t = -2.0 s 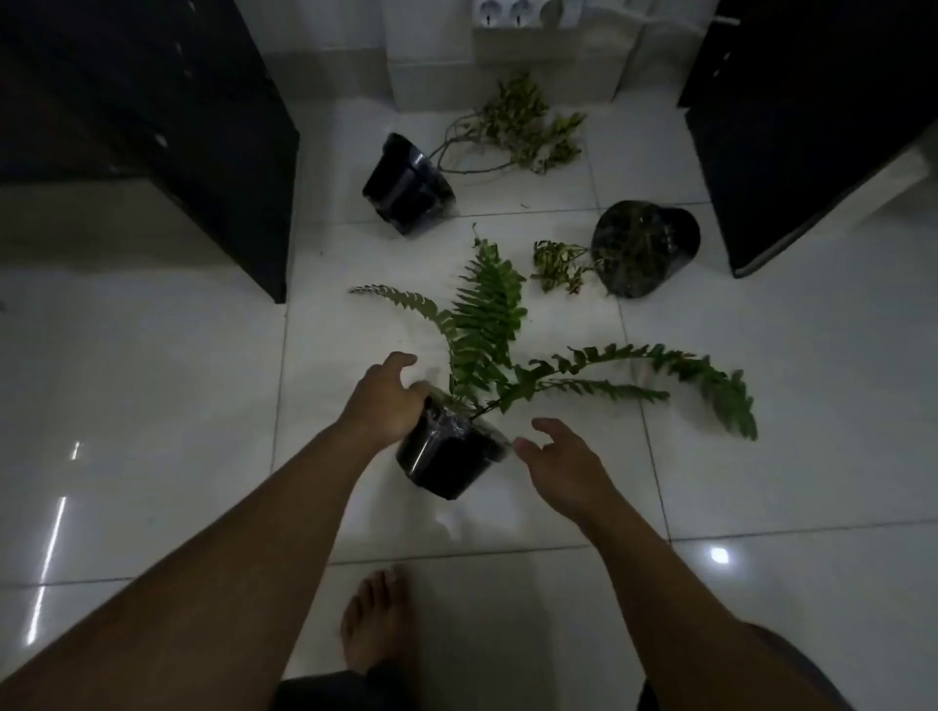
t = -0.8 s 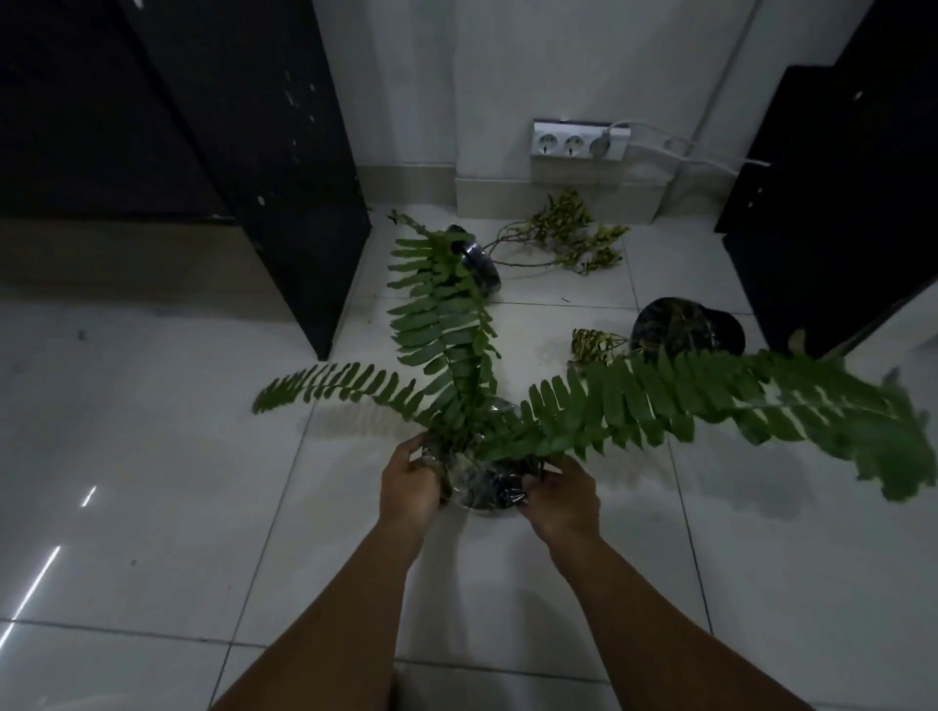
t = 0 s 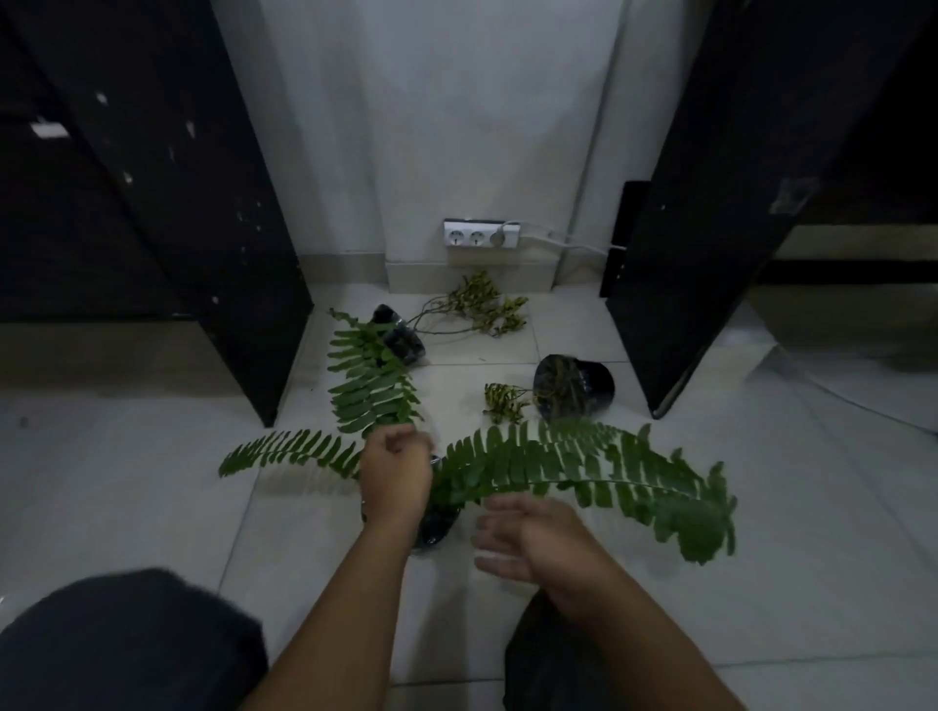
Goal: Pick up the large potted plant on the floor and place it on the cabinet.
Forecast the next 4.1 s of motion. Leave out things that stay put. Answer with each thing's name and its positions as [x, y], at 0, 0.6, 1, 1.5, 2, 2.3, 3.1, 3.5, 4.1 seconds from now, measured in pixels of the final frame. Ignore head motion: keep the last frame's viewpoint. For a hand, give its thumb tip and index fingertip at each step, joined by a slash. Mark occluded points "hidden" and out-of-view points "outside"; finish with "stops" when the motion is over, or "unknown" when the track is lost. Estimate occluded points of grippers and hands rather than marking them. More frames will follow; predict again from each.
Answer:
small leafy plant in black pot: [570, 387] [573, 381] [564, 395] [554, 386] [544, 362] [550, 364] [527, 337] stops
tall branching plant in black pot: [399, 337] [399, 337] [399, 337] [399, 337] [399, 337] [399, 337] [399, 337] [393, 341] [386, 307]
left hand: [421, 441]/[419, 428] [548, 351]/[543, 355] [561, 383]/[556, 403] [564, 395]/[569, 404] [519, 360]/[513, 360] [524, 363]/[519, 358] [405, 294]/[400, 278] [391, 308]/[387, 307] [384, 281]/[383, 276]
right hand: [486, 534]/[482, 514] [593, 371]/[594, 353] [570, 364]/[574, 361] [576, 355]/[576, 363] [562, 367]/[570, 364] [567, 381]/[577, 379] [429, 329]/[428, 331] [412, 334]/[404, 343] [409, 306]/[404, 311]

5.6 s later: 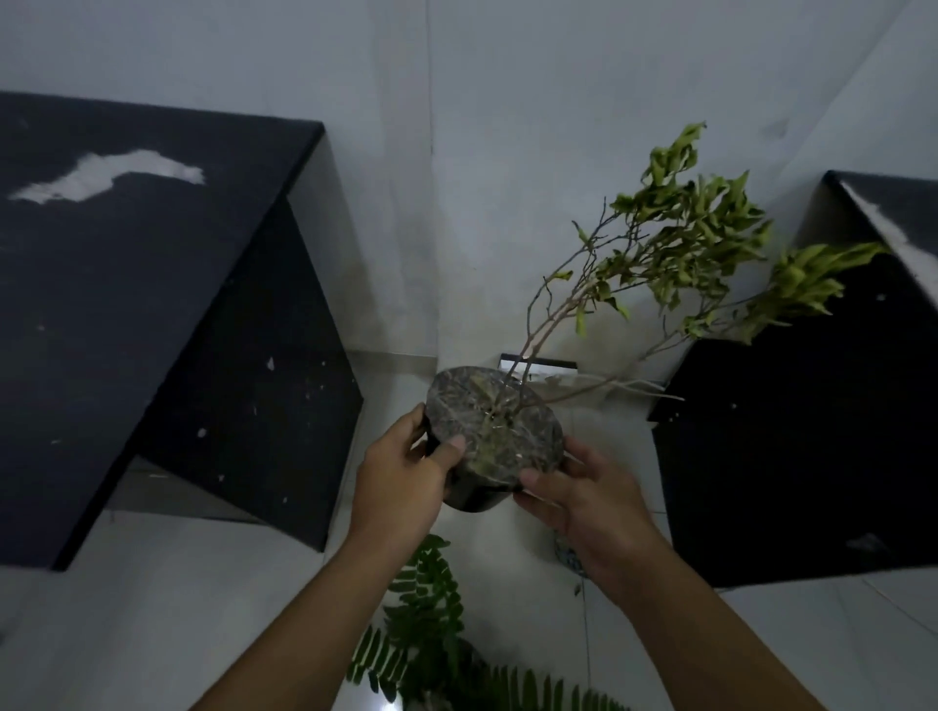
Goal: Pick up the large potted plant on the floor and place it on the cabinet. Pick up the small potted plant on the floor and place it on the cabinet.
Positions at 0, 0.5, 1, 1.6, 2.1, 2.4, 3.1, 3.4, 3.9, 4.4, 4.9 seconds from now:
small leafy plant in black pot: [567, 554] [567, 554] [567, 554] [567, 554] [567, 554] [567, 554] [567, 554] [567, 554] [567, 554] [591, 536] [571, 508]
tall branching plant in black pot: [491, 432] [347, 331] outside [143, 61] [180, 71] stops
left hand: [458, 442]/[450, 399] [65, 413]/[86, 238] outside [57, 48]/[87, 43] [104, 50]/[120, 52] [56, 13]/[71, 38] [397, 298]/[409, 278] [534, 442]/[528, 418] [571, 529]/[565, 510] [576, 538]/[563, 522] [534, 505]/[536, 491]
right hand: [520, 482]/[536, 436] [555, 543]/[581, 306] outside [146, 74]/[192, 62] [173, 81]/[218, 66] [160, 65]/[235, 60] [494, 402]/[529, 374] [612, 532]/[629, 512] [625, 587]/[633, 567] [599, 567]/[613, 561] [588, 538]/[603, 527]

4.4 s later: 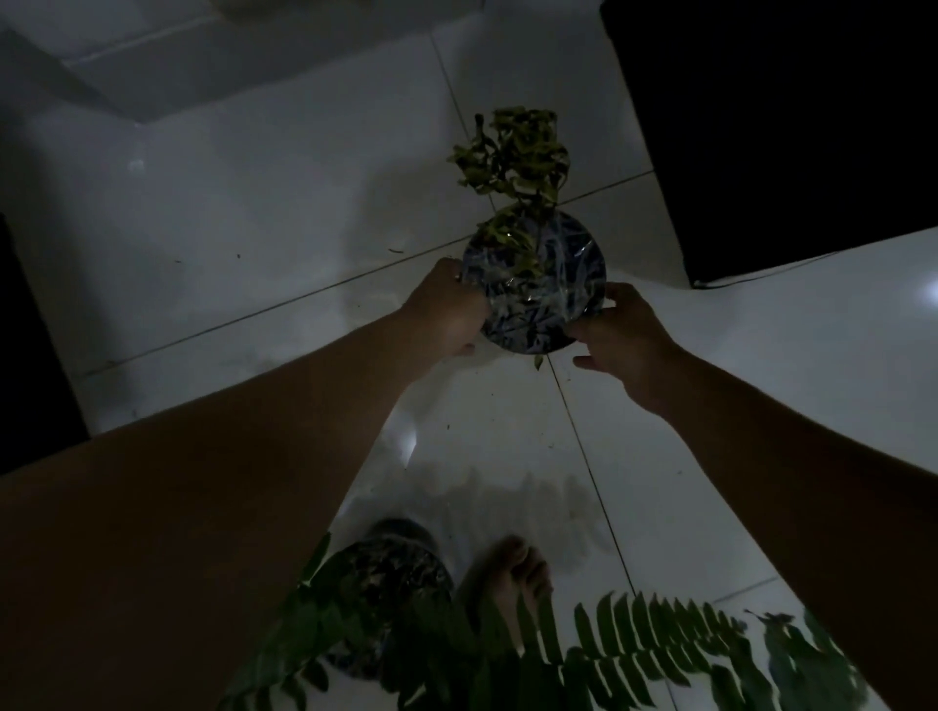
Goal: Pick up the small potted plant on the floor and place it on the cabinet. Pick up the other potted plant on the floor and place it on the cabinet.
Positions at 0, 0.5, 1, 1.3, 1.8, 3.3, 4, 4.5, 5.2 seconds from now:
small leafy plant in black pot: [532, 280] [465, 264] hidden hidden hidden hidden hidden hidden hidden
left hand: [504, 299]/[474, 277] [351, 297]/[352, 255] unknown
right hand: [561, 330]/[584, 302] [518, 313]/[548, 267] unknown

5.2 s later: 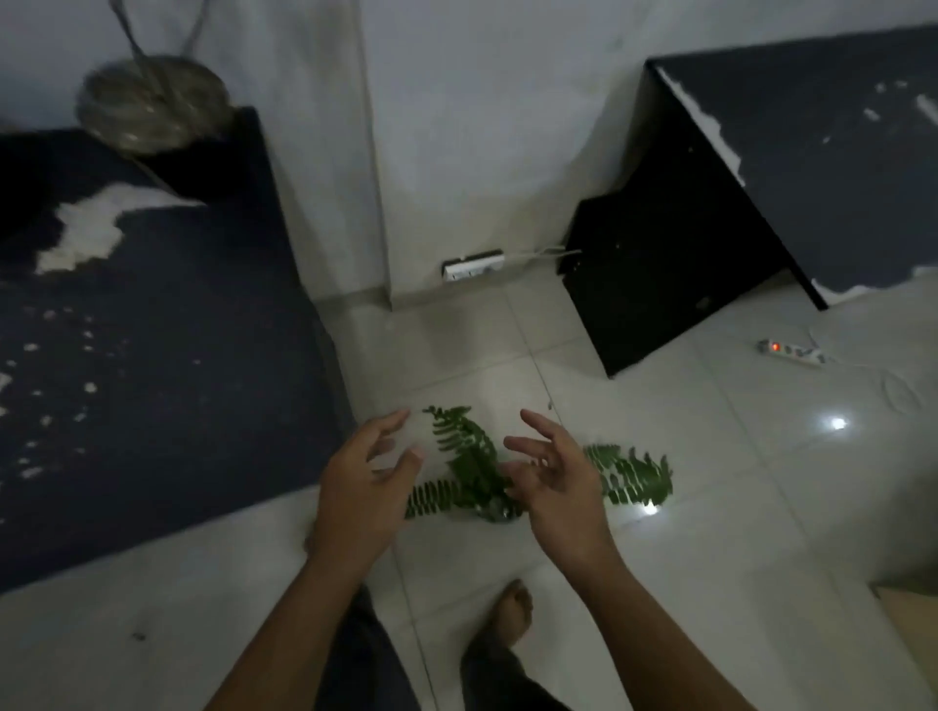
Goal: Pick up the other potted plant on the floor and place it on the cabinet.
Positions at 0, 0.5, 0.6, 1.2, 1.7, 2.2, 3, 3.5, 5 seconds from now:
fern in black pot: [495, 493] [495, 493] [495, 493] [495, 493] [512, 496] [567, 477] [712, 526] hidden hidden
left hand: [419, 448]/[413, 410] [487, 524]/[485, 504] [488, 529]/[485, 512] [481, 520]/[475, 508] [478, 505]/[477, 499] [490, 470]/[490, 455] [450, 404]/[457, 351] unknown
right hand: [514, 468]/[522, 417] [554, 555]/[551, 530] [544, 558]/[543, 535] [521, 522]/[520, 522] [518, 516]/[517, 508] [549, 488]/[553, 471] [643, 413]/[646, 325] outside/[66, 358] outside

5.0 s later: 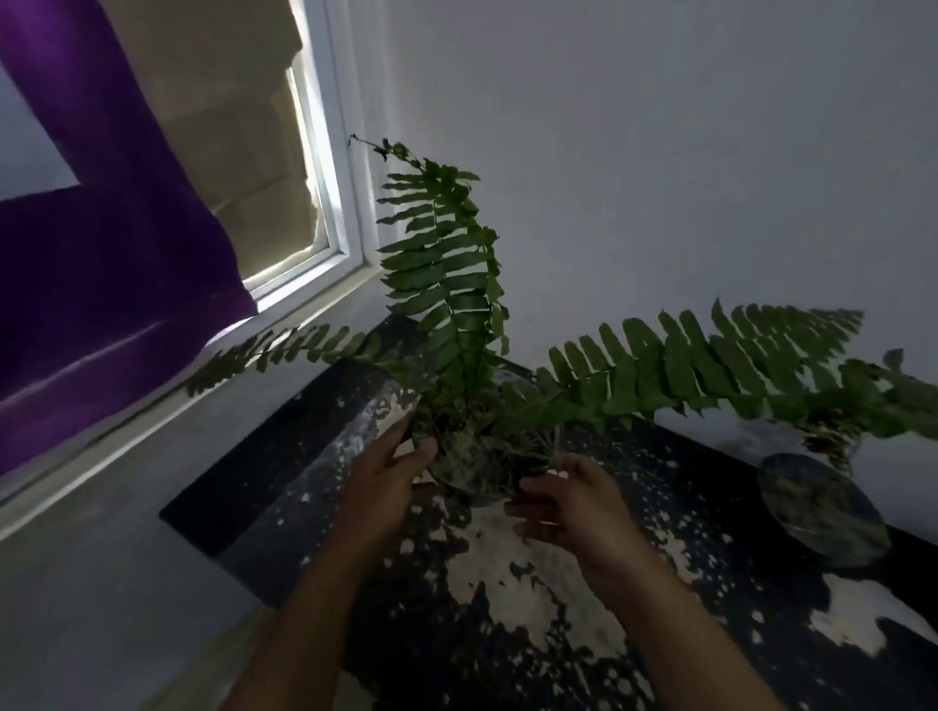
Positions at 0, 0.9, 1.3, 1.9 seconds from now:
fern in black pot: [487, 443] [464, 380] stops
left hand: [429, 440]/[423, 406] [442, 390]/[443, 371] [439, 397]/[435, 376] [441, 400]/[427, 375]
right hand: [522, 486]/[533, 461] [493, 412]/[506, 398] [487, 413]/[497, 400] [480, 422]/[499, 410]

